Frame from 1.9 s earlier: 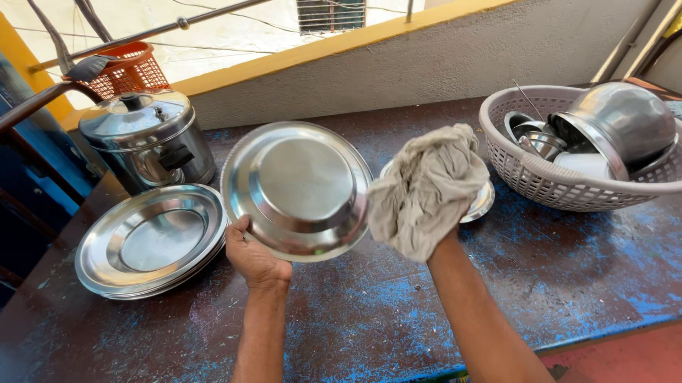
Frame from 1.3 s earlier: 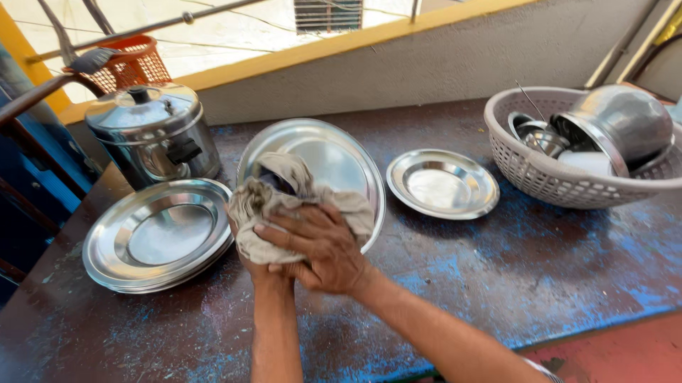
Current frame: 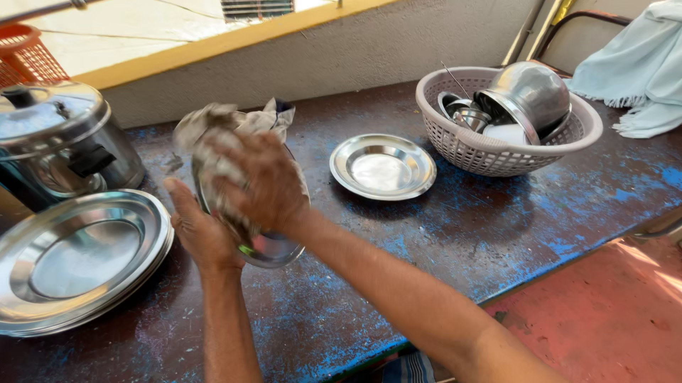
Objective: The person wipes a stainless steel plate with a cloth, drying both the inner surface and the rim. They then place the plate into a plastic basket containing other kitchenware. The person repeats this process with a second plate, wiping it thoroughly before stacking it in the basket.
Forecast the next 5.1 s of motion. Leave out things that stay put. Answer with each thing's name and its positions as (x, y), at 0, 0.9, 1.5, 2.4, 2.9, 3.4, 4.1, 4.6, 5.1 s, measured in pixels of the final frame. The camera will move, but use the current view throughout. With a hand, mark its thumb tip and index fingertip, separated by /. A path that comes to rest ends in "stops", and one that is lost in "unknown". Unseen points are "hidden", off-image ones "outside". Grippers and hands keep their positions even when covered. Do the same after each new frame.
stainless steel plate: (252, 200) (270, 202) (283, 195) (261, 199) (254, 186) (255, 190) (262, 185) (249, 174) (246, 196)
grey-beige cloth: (232, 154) (278, 161) (265, 174) (250, 163) (295, 163) (299, 156) (243, 174) (232, 172) (237, 161)
left hand: (170, 189)/(211, 180) (199, 198)/(236, 216) (216, 209)/(234, 210) (195, 200)/(237, 214) (201, 198)/(239, 223) (206, 206)/(233, 230) (159, 208)/(192, 186) (179, 193)/(216, 191) (180, 202)/(221, 204)
right hand: (219, 180)/(213, 148) (249, 112)/(258, 116) (212, 172)/(211, 159) (214, 169)/(222, 140) (298, 111)/(291, 116) (274, 97)/(267, 96) (148, 223)/(137, 188) (187, 150)/(193, 114) (210, 101)/(206, 93)

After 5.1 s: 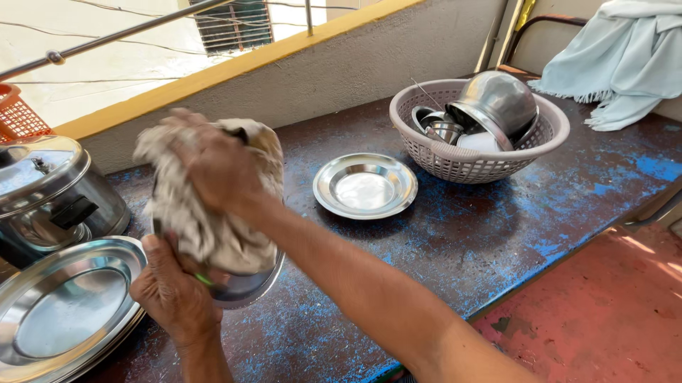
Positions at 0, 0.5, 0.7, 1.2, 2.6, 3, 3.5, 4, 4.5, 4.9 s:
stainless steel plate: (222, 229) (238, 225) (239, 211) (238, 220) (229, 228) (223, 215) (228, 240) (215, 228) (234, 233) (244, 232)
grey-beige cloth: (213, 194) (243, 188) (228, 195) (274, 181) (224, 202) (265, 179) (226, 211) (247, 193) (249, 186) (244, 196)
left hand: (153, 241)/(196, 238) (183, 234)/(216, 243) (168, 235)/(212, 246) (184, 246)/(206, 259) (181, 231)/(208, 223) (185, 238)/(202, 227) (172, 230)/(203, 229) (152, 248)/(181, 246) (167, 244)/(192, 243) (169, 243)/(196, 239)
right hand: (180, 139)/(177, 130) (215, 135)/(214, 134) (170, 189)/(171, 166) (259, 130)/(250, 129) (204, 169)/(205, 143) (247, 124)/(237, 125) (169, 177)/(183, 169) (229, 120)/(220, 150) (222, 137)/(212, 149) (211, 145)/(215, 136)

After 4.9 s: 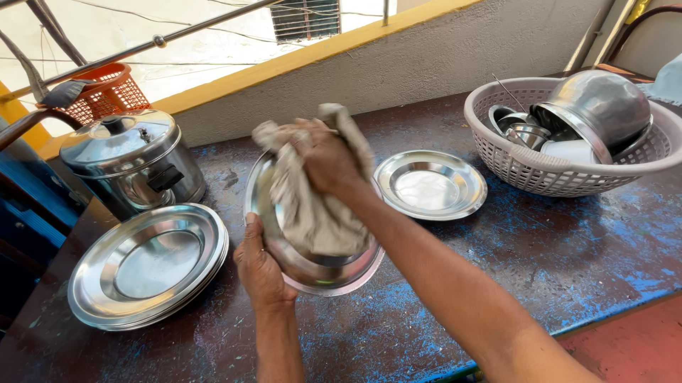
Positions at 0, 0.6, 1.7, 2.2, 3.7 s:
stainless steel plate: (314, 218) (314, 207) (307, 212) (305, 209) (304, 207)
grey-beige cloth: (317, 183) (298, 224) (337, 183) (343, 194) (298, 137)
left hand: (248, 219)/(271, 219) (237, 219)/(257, 196) (246, 223)/(263, 208) (232, 231)/(253, 213) (223, 216)/(243, 206)
right hand: (293, 130)/(295, 122) (295, 233)/(264, 208) (322, 153)/(331, 147) (337, 192)/(340, 180) (276, 140)/(278, 126)

